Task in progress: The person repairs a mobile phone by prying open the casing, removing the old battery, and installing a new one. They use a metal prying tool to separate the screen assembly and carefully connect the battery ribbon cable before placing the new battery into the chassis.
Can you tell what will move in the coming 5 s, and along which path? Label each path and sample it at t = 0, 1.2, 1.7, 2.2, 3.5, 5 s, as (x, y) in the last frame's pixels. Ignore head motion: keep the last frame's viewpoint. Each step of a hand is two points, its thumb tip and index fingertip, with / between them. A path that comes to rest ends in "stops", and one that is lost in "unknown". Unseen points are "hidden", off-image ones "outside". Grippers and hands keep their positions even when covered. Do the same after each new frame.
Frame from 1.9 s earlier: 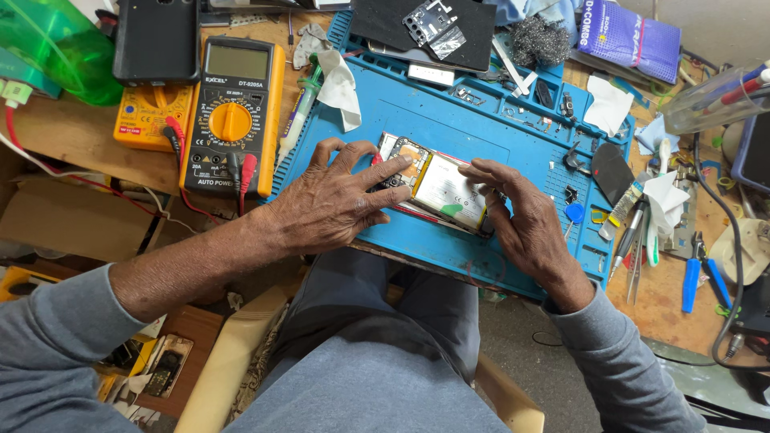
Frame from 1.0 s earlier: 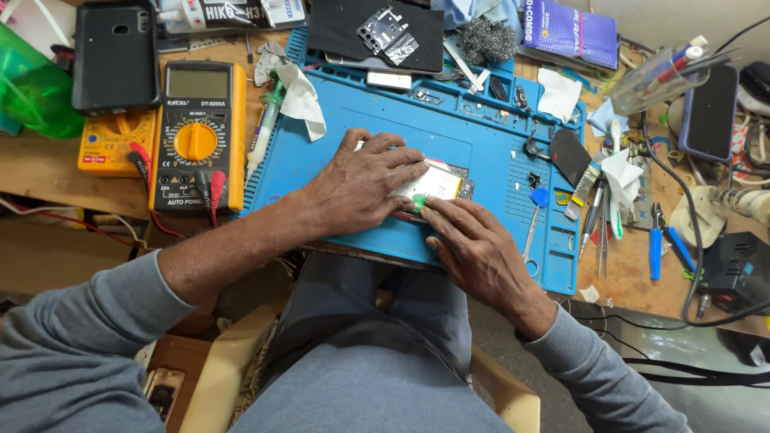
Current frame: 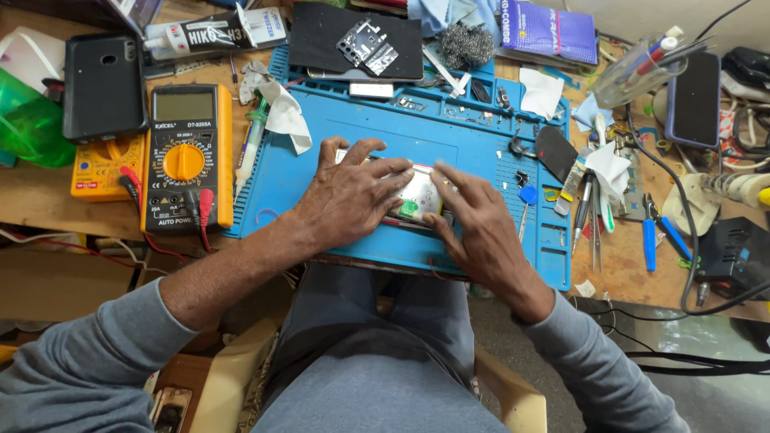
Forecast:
right hand: (421, 225)/(429, 180) outside unknown

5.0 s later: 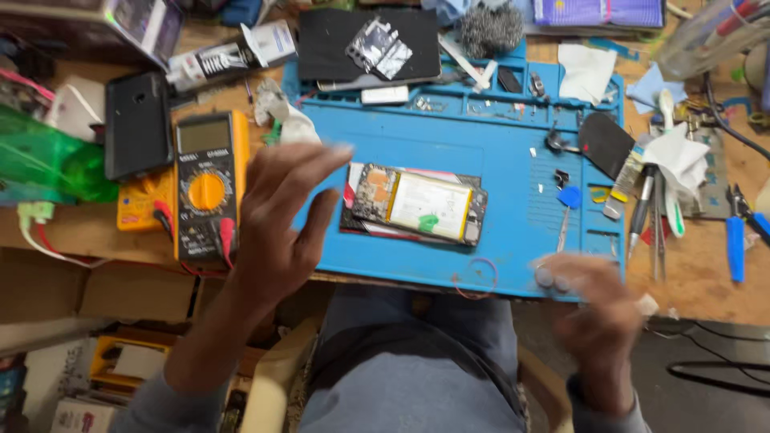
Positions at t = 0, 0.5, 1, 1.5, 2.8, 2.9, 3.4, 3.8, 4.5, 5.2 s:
black and silver motherboard cover plate: (379, 47) (379, 47) (379, 47) (379, 47) (379, 47) (379, 47) (379, 47) (379, 47) (414, 63) (416, 207)
left hand: (349, 188)/(354, 147) (290, 284)/(292, 270) (288, 249)/(299, 236) (301, 276)/(300, 233) (423, 223)/(434, 184) (422, 223)/(434, 185) (425, 228)/(432, 193) (399, 209)/(404, 174) (406, 78)/(412, 29) (415, 189)/(418, 168)
right hand: (541, 288)/(547, 272) (433, 350)/(406, 332) (413, 346)/(397, 329) (465, 275)/(473, 229) (438, 290)/(444, 229) (438, 288)/(445, 228) (455, 249)/(459, 194) (477, 255)/(482, 205) (497, 254)/(521, 208) (440, 202)/(440, 160)

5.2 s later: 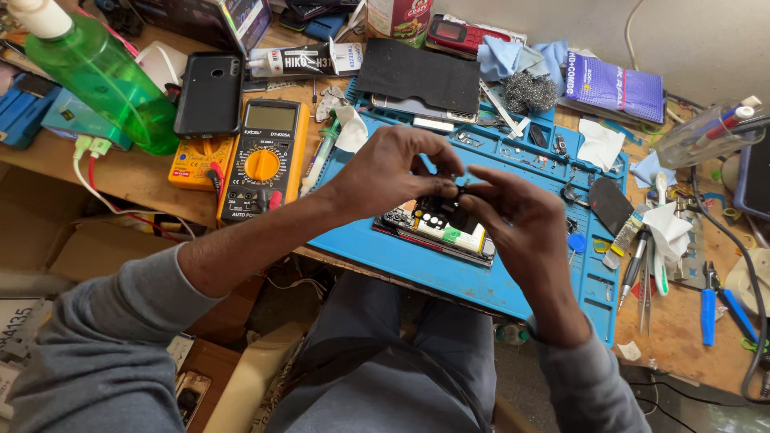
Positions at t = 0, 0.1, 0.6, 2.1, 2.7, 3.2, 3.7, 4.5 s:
black and silver motherboard cover plate: (443, 209) (430, 206) (410, 205) (410, 205) (415, 200) (427, 195) (420, 202) (415, 199)
left hand: (452, 189)/(457, 173) (434, 180)/(441, 160) (384, 215)/(397, 182) (379, 214)/(409, 191) (392, 233)/(411, 190) (407, 240)/(415, 195) (408, 269)/(407, 198) (406, 274)/(406, 194)
right hand: (470, 205)/(475, 171) (453, 194)/(452, 169) (431, 194)/(428, 182) (425, 244)/(430, 201) (416, 259)/(423, 205) (475, 255)/(485, 215) (601, 246)/(612, 223) (460, 60)/(454, 44)

